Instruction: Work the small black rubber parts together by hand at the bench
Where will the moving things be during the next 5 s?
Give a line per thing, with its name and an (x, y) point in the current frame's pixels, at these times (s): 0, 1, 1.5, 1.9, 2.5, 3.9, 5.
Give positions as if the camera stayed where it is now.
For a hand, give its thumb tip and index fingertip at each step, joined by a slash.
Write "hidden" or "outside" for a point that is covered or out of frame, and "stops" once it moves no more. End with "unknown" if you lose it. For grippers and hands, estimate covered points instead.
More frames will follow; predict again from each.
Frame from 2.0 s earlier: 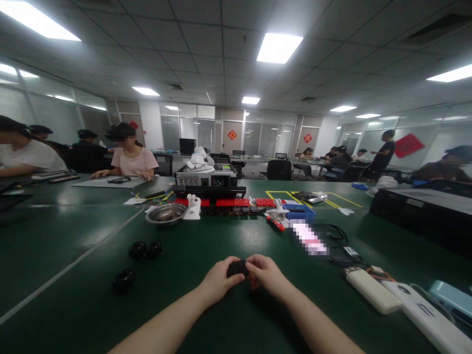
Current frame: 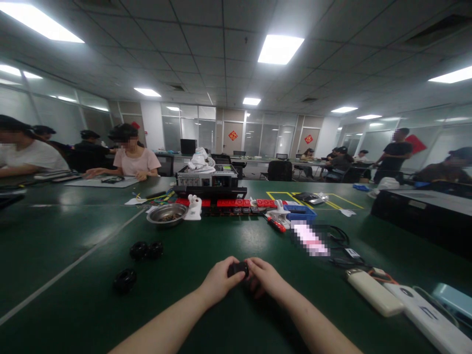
right hand: (247, 260)/(244, 264) (248, 261)/(247, 274) (247, 265)/(241, 257) (246, 261)/(246, 272) (245, 270)/(241, 256) (244, 270)/(242, 263) (248, 259)/(245, 267)

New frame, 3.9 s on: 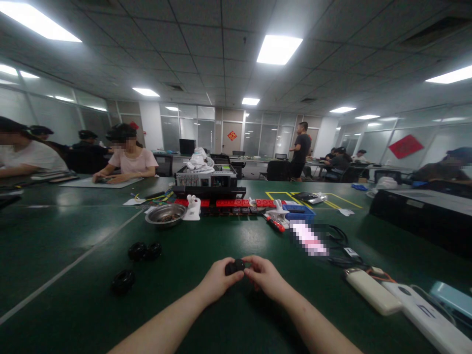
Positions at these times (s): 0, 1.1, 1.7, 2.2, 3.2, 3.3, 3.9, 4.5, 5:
left hand: (244, 273)/(240, 270) (244, 274)/(242, 268) (242, 268)/(239, 271) (245, 276)/(242, 269) (242, 268)/(241, 270) (241, 265)/(239, 272) (246, 284)/(242, 269) (243, 270)/(241, 271) (243, 273)/(242, 268)
right hand: (243, 270)/(241, 263) (247, 259)/(244, 267) (241, 272)/(241, 261) (243, 266)/(244, 270) (244, 272)/(240, 260) (244, 275)/(239, 259) (246, 263)/(245, 257) (244, 270)/(243, 252) (244, 270)/(241, 258)

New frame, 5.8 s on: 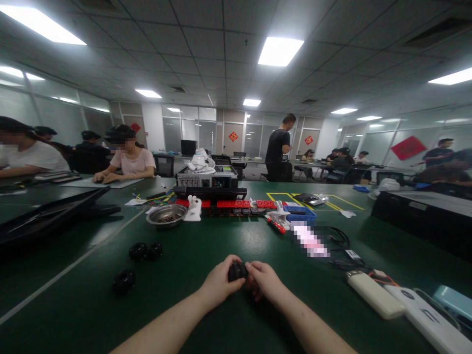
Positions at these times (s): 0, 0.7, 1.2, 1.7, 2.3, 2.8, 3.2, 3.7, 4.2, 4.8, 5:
left hand: (242, 280)/(242, 265) (243, 275)/(240, 270) (242, 268)/(241, 273) (246, 281)/(241, 271) (240, 265)/(238, 273) (246, 282)/(242, 270) (241, 266)/(240, 271) (245, 275)/(242, 270) (244, 271)/(242, 269) (238, 261)/(242, 266) (240, 265)/(241, 273)
right hand: (245, 261)/(246, 273) (248, 262)/(245, 260) (245, 274)/(241, 260) (248, 258)/(244, 268) (243, 276)/(239, 257) (245, 266)/(243, 270) (242, 279)/(242, 255) (243, 271)/(242, 267) (245, 264)/(243, 262) (245, 282)/(234, 264) (245, 281)/(241, 253)

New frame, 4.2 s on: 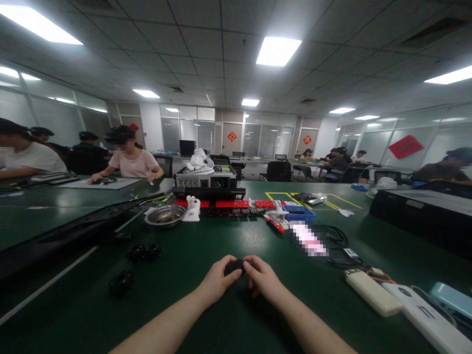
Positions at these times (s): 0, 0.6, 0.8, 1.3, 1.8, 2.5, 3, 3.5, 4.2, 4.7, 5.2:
left hand: (242, 270)/(240, 268) (236, 260)/(240, 266) (239, 265)/(239, 273) (240, 268)/(241, 270) (238, 264)/(237, 266) (237, 261)/(236, 273) (238, 263)/(240, 275) (239, 265)/(238, 271) (241, 268)/(240, 275) (245, 279)/(243, 274) (240, 266)/(238, 271)
right hand: (243, 263)/(241, 262) (243, 281)/(233, 264) (243, 280)/(239, 252) (241, 276)/(237, 265) (246, 261)/(243, 265) (242, 274)/(241, 253) (241, 277)/(237, 267) (245, 261)/(241, 274) (239, 276)/(236, 261) (241, 273)/(242, 277) (242, 269)/(241, 265)

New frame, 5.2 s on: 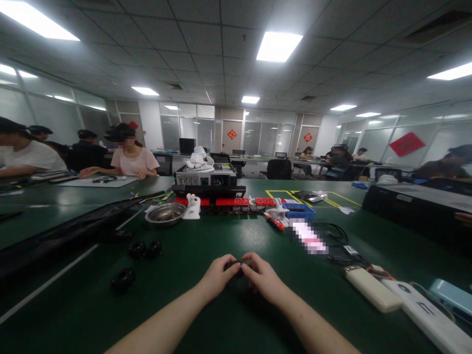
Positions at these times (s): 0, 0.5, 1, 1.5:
right hand: (242, 266)/(242, 262) (241, 278)/(238, 266) (248, 255)/(246, 270) (240, 272)/(238, 270)

